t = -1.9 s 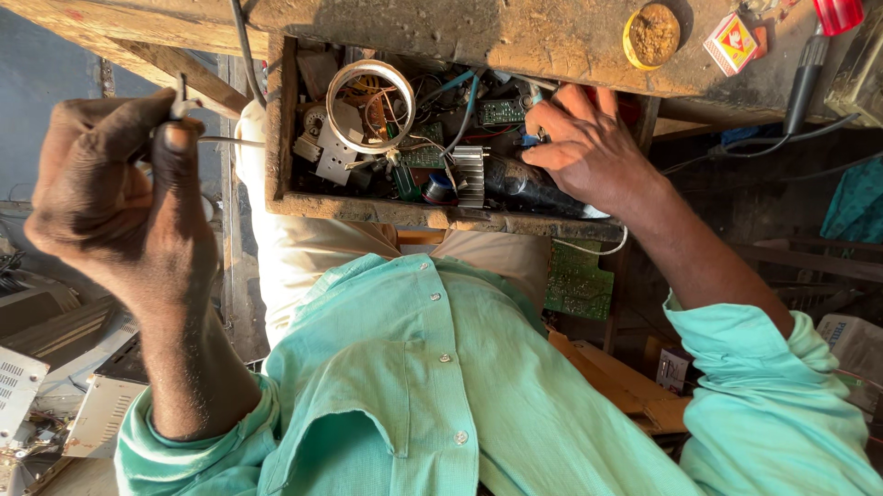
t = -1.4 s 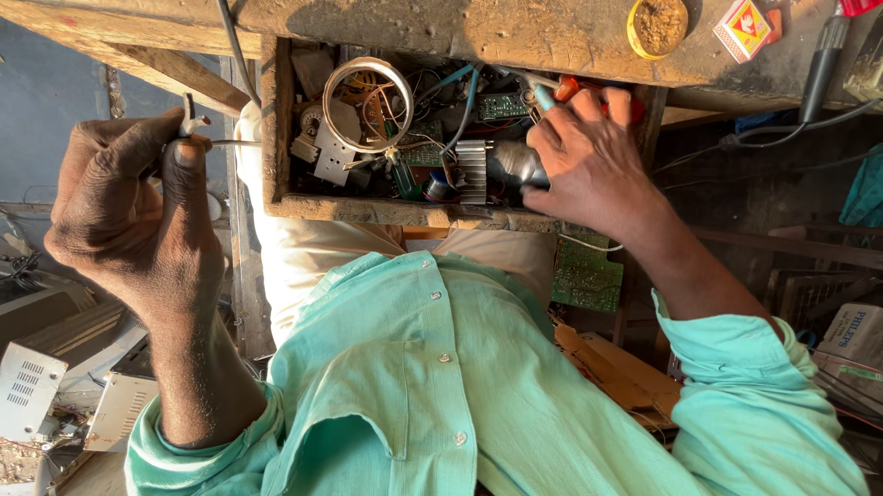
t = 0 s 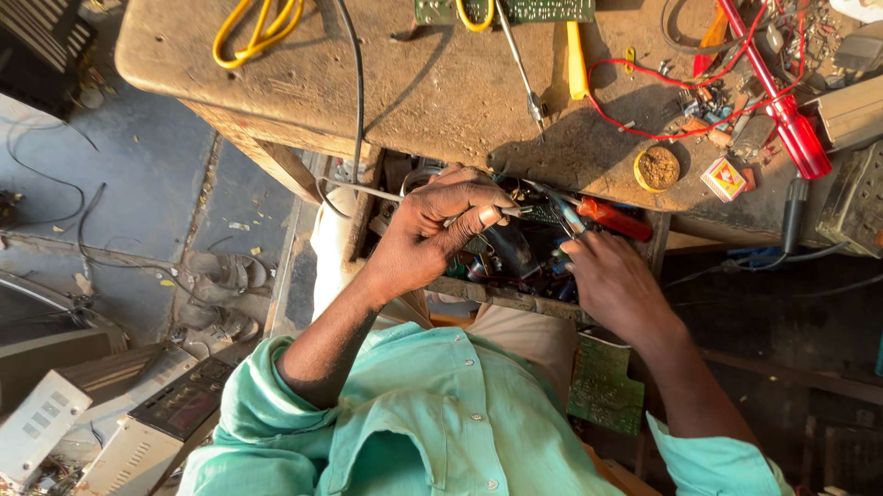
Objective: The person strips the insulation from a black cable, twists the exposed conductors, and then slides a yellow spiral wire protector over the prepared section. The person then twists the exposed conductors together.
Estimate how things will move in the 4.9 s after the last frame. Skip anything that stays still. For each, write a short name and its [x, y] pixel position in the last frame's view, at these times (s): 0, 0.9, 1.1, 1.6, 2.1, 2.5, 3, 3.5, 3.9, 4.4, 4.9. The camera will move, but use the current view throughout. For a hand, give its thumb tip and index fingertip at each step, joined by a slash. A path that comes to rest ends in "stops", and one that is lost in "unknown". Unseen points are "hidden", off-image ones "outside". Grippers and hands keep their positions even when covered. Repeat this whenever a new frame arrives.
gray cable: [370, 190] [397, 180] [399, 182] [401, 183] [401, 187] [405, 191] [407, 190] [409, 191] [410, 194] [414, 202] [420, 206]
small metal blade: hidden [579, 252] [569, 252] [565, 253] [560, 261] [556, 260] [551, 262] [547, 265] [545, 269] [547, 280] [530, 291]
blue and red handled wire cutter: [570, 218] [582, 238] stops
left hand: [499, 218]/[508, 209] [523, 246]/[547, 224] [522, 250]/[548, 230] [518, 257]/[555, 233] [514, 266]/[551, 244] [525, 266]/[550, 244] [510, 276]/[542, 254] [507, 279]/[537, 258] [504, 287]/[538, 258] [512, 284]/[539, 265] [523, 289]/[534, 274]
right hand: [575, 265]/[567, 248] [596, 259]/[605, 252] [584, 258]/[593, 250] [579, 262]/[585, 250] [576, 262]/[575, 259] [571, 264]/[572, 259] [563, 267]/[560, 267] [554, 272]/[556, 265] [551, 275]/[551, 269] [557, 287]/[561, 281] [549, 295]/[551, 292]

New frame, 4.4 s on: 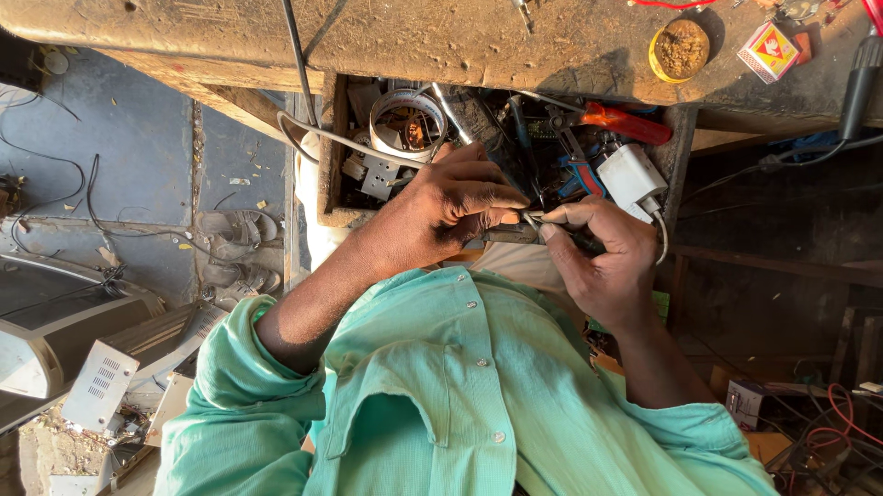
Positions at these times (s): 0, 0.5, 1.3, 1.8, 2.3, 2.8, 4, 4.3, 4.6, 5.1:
gray cable: [370, 150] [379, 154] [392, 175] [395, 196] [419, 204] [371, 184] [376, 162] [379, 161] stops
small metal blade: [538, 219] [521, 233] [559, 224] hidden hidden hidden [549, 221] stops
left hand: [497, 230]/[525, 205] [510, 234]/[521, 216] [557, 196]/[556, 154] [592, 273]/[578, 169] [594, 280]/[591, 154] [514, 315]/[492, 294] [515, 236]/[537, 199] stops
right hand: [550, 226]/[553, 219] [543, 235]/[544, 231] [568, 202]/[592, 184] [589, 161]/[599, 149] [627, 156]/[631, 136] [563, 370]/[571, 346] [570, 235]/[574, 221] stops

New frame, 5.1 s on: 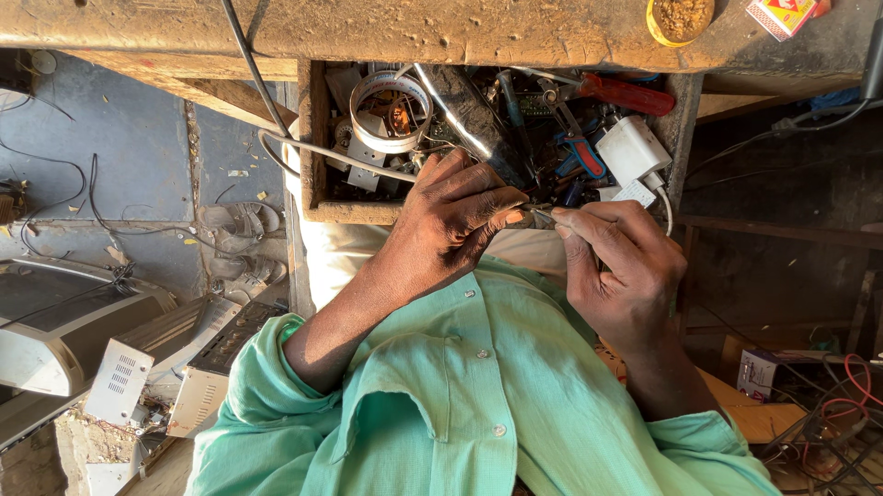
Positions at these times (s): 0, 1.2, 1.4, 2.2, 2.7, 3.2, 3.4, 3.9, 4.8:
gray cable: [359, 164] [365, 155] [365, 157] [365, 161] [386, 183] [409, 228] [410, 230] [404, 239] [537, 205]
left hand: [502, 224]/[522, 197] [496, 241]/[526, 212] [510, 237]/[526, 216] [517, 228]/[526, 205] [541, 229]/[553, 188] [545, 342]/[558, 165] [552, 330]/[566, 167] [541, 296]/[557, 256] [526, 236]/[535, 193]
right hand: [563, 222]/[562, 207] [565, 225]/[549, 219] [550, 226]/[547, 221] [546, 221]/[554, 216] [559, 220]/[561, 207] [581, 198]/[568, 183] [583, 193]/[567, 174] [692, 134]/[697, 131] [573, 204]/[570, 192]

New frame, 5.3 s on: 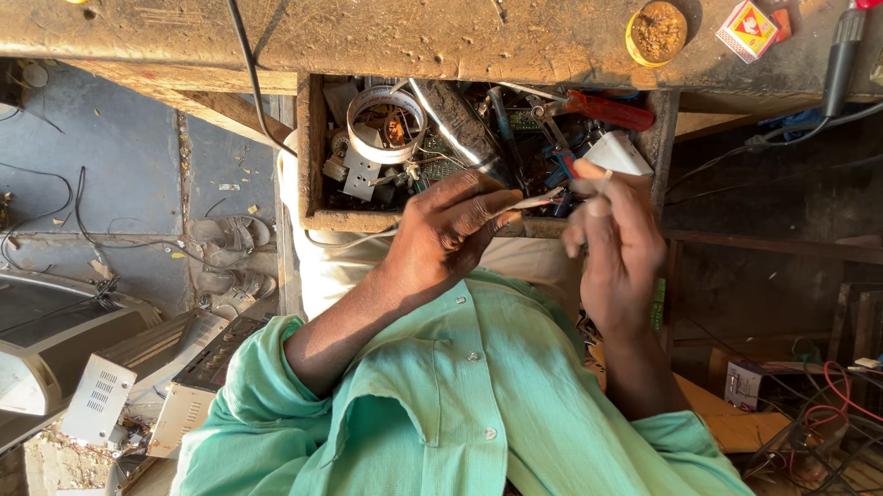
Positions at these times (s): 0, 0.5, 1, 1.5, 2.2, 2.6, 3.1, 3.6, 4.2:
gray cable: [527, 203] [378, 222] [377, 222] [376, 222] [527, 219] [532, 217] [526, 224] [517, 225] [518, 220]
small metal blade: hidden [550, 210] [545, 214] [537, 223] [536, 223] [543, 222] [538, 227] [538, 236] [548, 236]
left hand: [511, 221]/[519, 193] [490, 228]/[519, 199] [495, 230]/[520, 202] [502, 232]/[518, 202] [518, 229]/[520, 207] [521, 227]/[528, 205] [521, 234]/[527, 217] [521, 241]/[527, 225] [511, 230]/[519, 216]
right hand: [595, 196]/[578, 188] [570, 221]/[562, 207] [570, 224]/[561, 209] [568, 227]/[552, 213] [578, 226]/[554, 214] [584, 238]/[561, 215] [557, 226]/[555, 223] [555, 234]/[549, 228] [551, 228]/[561, 225]

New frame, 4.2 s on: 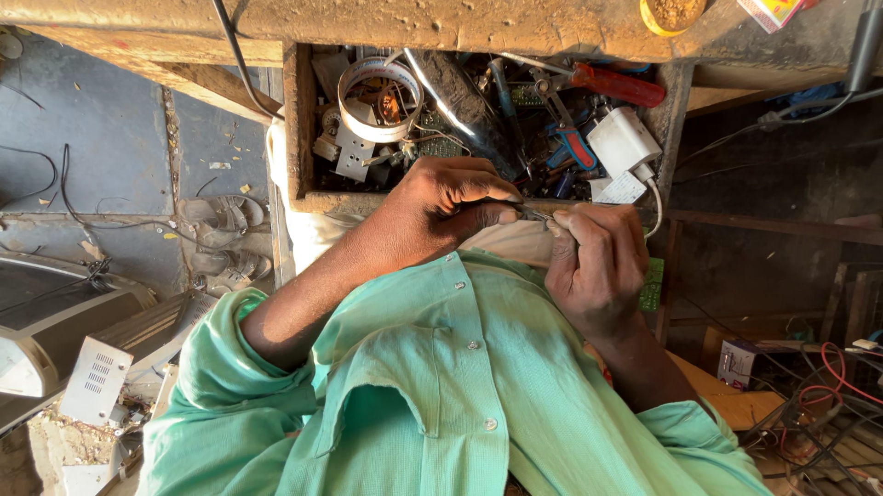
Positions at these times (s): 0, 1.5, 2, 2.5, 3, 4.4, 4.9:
gray cable: [521, 208] [552, 190] [552, 176] [561, 162] [565, 165] [473, 184] [504, 202]
left hand: [513, 219]/[522, 204] [536, 329]/[558, 161] [533, 279]/[550, 143] [532, 275]/[556, 156] [538, 264]/[550, 172] [451, 210]/[454, 177] [486, 225]/[504, 197]
right hand: [556, 217]/[566, 214] [562, 200]/[560, 206] [570, 176]/[566, 186] [577, 166]/[571, 170] [587, 160]/[582, 146] [599, 170]/[607, 144] [521, 195]/[527, 167]

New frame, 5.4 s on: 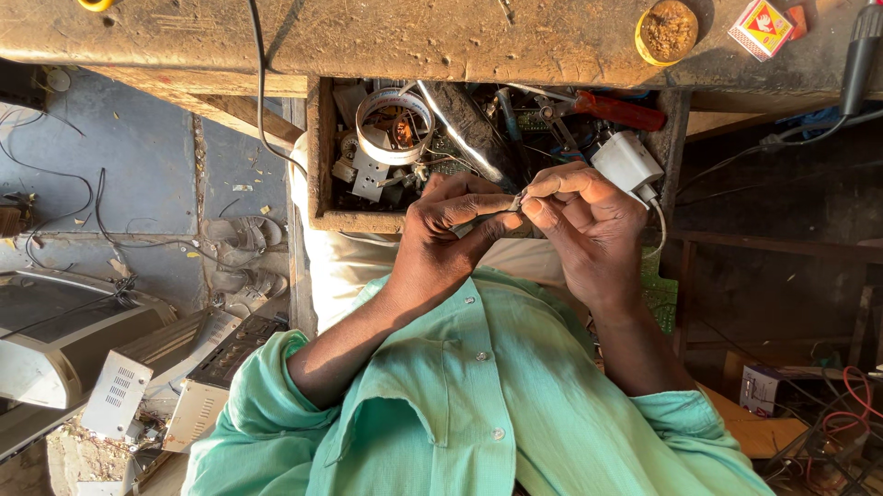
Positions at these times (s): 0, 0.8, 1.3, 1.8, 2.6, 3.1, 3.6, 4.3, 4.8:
gray cable: [515, 204] [513, 207] [512, 200] [512, 194] [506, 193] [507, 192] [497, 187] [485, 190] [461, 186]
blue and red handled wire cutter: [568, 145] [568, 145] [568, 145] [568, 145] [568, 145] [568, 145] [568, 145] [568, 145] [543, 173]
left hand: [514, 227]/[515, 202] [502, 207]/[511, 206] [498, 200]/[509, 203] [502, 200]/[508, 203] [491, 192]/[503, 197] [512, 203]/[514, 200] [488, 173]/[493, 187] [484, 178]/[484, 165] [453, 181]/[448, 184]
right hand: [531, 207]/[537, 194] [531, 206]/[549, 187] [525, 208]/[531, 185] [525, 196]/[522, 185] [530, 204]/[535, 210] [533, 206]/[523, 185] [531, 202]/[537, 198] [550, 186]/[555, 173] [548, 147]/[560, 125]

